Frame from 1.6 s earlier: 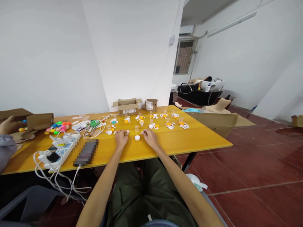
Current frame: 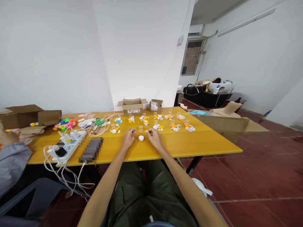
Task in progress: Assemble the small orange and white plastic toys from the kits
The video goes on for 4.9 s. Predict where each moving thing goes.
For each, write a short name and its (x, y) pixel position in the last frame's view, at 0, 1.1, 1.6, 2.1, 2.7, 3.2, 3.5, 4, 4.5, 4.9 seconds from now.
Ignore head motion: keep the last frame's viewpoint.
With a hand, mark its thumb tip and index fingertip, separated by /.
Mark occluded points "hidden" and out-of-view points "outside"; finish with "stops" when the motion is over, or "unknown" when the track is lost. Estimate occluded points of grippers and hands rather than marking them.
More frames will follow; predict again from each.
small white and orange toy body: (147, 131) (146, 130) (142, 130) (138, 131) stops
right hand: (145, 131)/(146, 133) (145, 130)/(143, 133) (141, 130)/(141, 134) (138, 131)/(137, 135) (137, 131)/(137, 135) (138, 131)/(136, 133) stops

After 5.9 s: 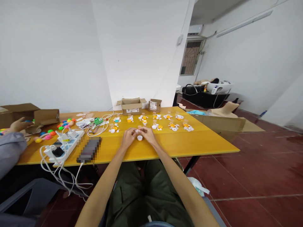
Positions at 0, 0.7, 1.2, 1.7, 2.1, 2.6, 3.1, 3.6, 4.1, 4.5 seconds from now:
left hand: (137, 133)/(139, 131) (138, 133)/(138, 132) (139, 131)/(137, 132) (139, 131)/(137, 132) (139, 131)/(137, 132) (139, 131)/(136, 132) (138, 131)/(135, 133) (138, 132)/(135, 133) (138, 131)/(136, 131) (126, 129)/(128, 127)

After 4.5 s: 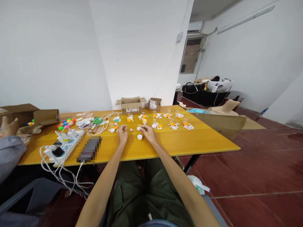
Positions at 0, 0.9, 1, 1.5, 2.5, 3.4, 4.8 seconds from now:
left hand: (126, 128)/(128, 127) (132, 130)/(135, 130) (133, 130)/(136, 130) (136, 132)/(137, 128) (136, 131)/(137, 131) stops

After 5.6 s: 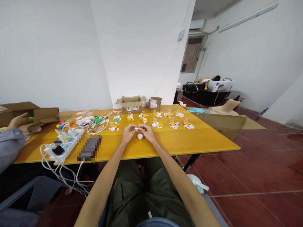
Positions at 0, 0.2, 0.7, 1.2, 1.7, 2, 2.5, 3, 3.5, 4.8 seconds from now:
left hand: (138, 130)/(137, 128) (137, 129)/(137, 128) (138, 129)/(137, 127) (137, 129)/(137, 127) (140, 130)/(138, 127) (143, 138)/(141, 130) (140, 137)/(139, 134) stops

